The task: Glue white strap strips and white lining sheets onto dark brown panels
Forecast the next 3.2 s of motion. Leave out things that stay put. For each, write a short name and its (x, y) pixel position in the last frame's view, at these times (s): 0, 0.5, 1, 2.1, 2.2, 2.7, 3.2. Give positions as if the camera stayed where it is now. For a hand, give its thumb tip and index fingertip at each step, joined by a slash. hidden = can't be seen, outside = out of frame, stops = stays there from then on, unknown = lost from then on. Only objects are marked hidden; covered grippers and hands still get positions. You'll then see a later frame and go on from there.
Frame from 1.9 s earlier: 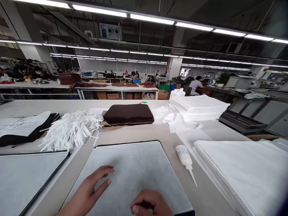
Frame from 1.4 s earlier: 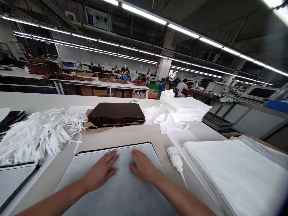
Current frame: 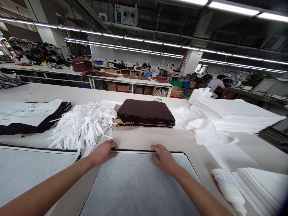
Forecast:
white-lined dark panel: (142, 187) (142, 187) (140, 186) (139, 184) (139, 181) (132, 177) (138, 179)
left hand: (117, 153)/(116, 152) (116, 152)/(115, 150) (116, 152)/(115, 151) (113, 151)/(114, 149) (112, 151)/(114, 147) (107, 153)/(110, 145) (111, 152)/(115, 151)
right hand: (153, 155)/(150, 147) (133, 156)/(131, 149) (132, 156)/(130, 149) (124, 155)/(122, 149) (124, 154)/(121, 150) (124, 152)/(119, 151) (123, 152)/(119, 152)

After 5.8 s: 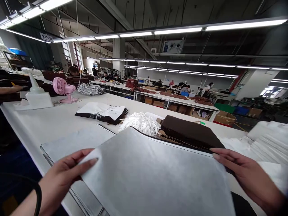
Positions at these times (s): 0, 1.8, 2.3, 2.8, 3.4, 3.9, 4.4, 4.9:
white-lined dark panel: (155, 180) (88, 157) (93, 155) stops
white glue bottle: hidden hidden hidden hidden outside (246, 175) (186, 149) (178, 147)
right hand: (214, 155)/(210, 150) (136, 145)/(136, 144) (144, 145)/(144, 145) outside outside (262, 173)/(250, 170) (190, 148)/(189, 148) (179, 146)/(184, 145)

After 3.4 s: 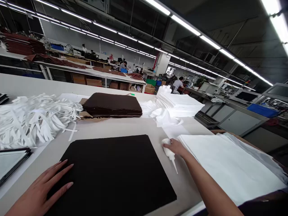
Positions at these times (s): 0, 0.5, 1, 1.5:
white glue bottle: (169, 150) (135, 125) (100, 125) (92, 126)
left hand: (68, 185)/(72, 165) (65, 184)/(69, 169) (60, 179)/(65, 169) (60, 179)/(65, 170)
right hand: (163, 143)/(167, 142) (141, 118)/(139, 118) (101, 120)/(104, 120) (89, 123)/(101, 119)

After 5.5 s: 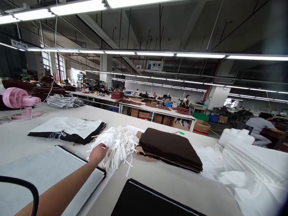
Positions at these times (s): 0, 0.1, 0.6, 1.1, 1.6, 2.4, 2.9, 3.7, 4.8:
white strap strip: hidden hidden (112, 138) outside outside outside outside outside (173, 206)
left hand: (110, 146)/(106, 148) (112, 143)/(108, 142) (118, 138)/(117, 137) outside outside (131, 192)/(130, 193) (124, 188)/(128, 185) (130, 203)/(135, 186) (133, 199)/(136, 185)

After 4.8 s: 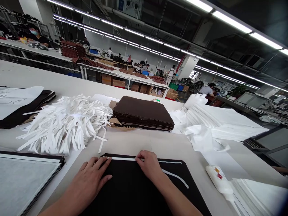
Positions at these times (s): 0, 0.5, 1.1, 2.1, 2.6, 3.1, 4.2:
white strap strip: (151, 165) (151, 165) (146, 162) (136, 160) (137, 160) (140, 160) (148, 161)
left hand: (109, 173)/(111, 158) (113, 172)/(116, 158) (137, 182)/(138, 165) (141, 176)/(144, 161) (163, 183)/(161, 165) (172, 186)/(169, 167) (171, 184)/(166, 166)
right hand: (138, 158)/(136, 160) (138, 158)/(136, 161) (143, 159)/(143, 160) (172, 161)/(172, 162) (172, 161)/(172, 162) (184, 161)/(182, 162) (188, 169)/(182, 163)

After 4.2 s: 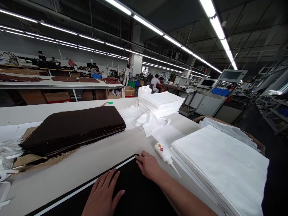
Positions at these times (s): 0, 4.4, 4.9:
white glue bottle: (164, 153) outside outside
right hand: (138, 161)/(134, 157) outside/(36, 177) outside

